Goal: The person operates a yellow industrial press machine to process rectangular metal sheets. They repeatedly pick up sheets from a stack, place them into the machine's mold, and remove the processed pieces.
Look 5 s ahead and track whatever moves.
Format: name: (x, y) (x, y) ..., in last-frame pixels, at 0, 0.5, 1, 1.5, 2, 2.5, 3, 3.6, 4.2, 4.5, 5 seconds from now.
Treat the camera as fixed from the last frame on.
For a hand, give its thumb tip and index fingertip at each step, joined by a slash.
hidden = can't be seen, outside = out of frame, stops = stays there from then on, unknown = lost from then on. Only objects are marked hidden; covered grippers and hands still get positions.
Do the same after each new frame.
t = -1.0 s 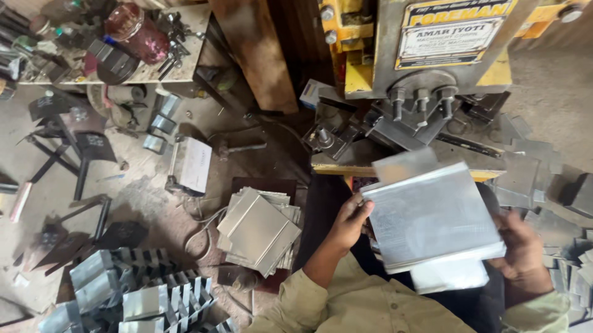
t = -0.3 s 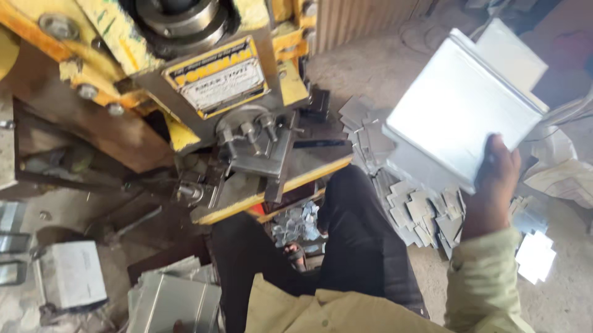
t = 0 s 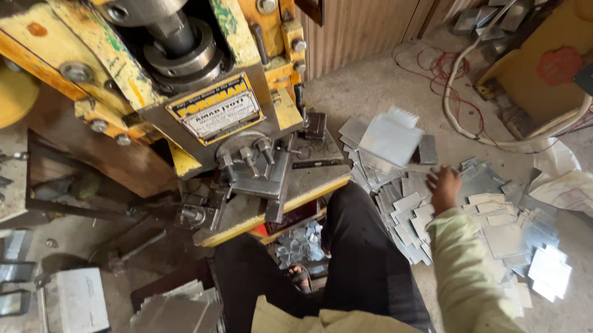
ridged silver metal sheet: (174, 316) (235, 295) (314, 225) (285, 218) (285, 212) (292, 231) (306, 207) (303, 193) (302, 204) (303, 222) (300, 223)
left hand: (206, 297)/(201, 295) (222, 327)/(220, 330) (225, 256)/(232, 242) (257, 280)/(255, 270) (247, 262)/(244, 250) (217, 243)/(214, 228) (267, 241)/(273, 229) (258, 219)/(270, 218) (236, 234)/(259, 224) (250, 262)/(248, 243) (281, 279)/(275, 262)
right hand: (444, 160)/(443, 161) (375, 208)/(349, 232) (345, 245)/(348, 216) (313, 234)/(316, 214) (308, 221)/(312, 204) (319, 235)/(319, 210) (366, 201)/(343, 196) (342, 195)/(336, 183) (346, 198)/(341, 186) (357, 171)/(332, 181) (332, 206)/(330, 189)

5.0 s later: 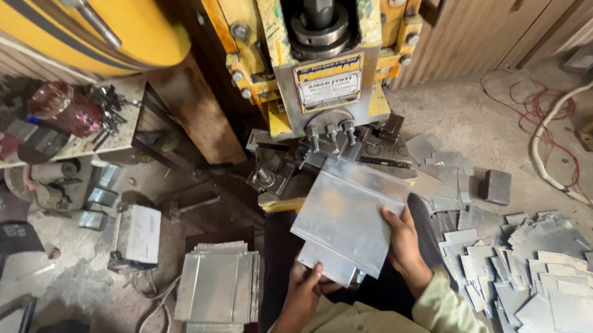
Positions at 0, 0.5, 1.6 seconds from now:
ridged silver metal sheet: (350, 218) (341, 199) (353, 209)
left hand: (320, 263)/(316, 248) (310, 232)/(309, 222) (321, 233)/(315, 220)
right hand: (386, 210)/(386, 196) (374, 181)/(377, 168) (431, 201)/(390, 196)

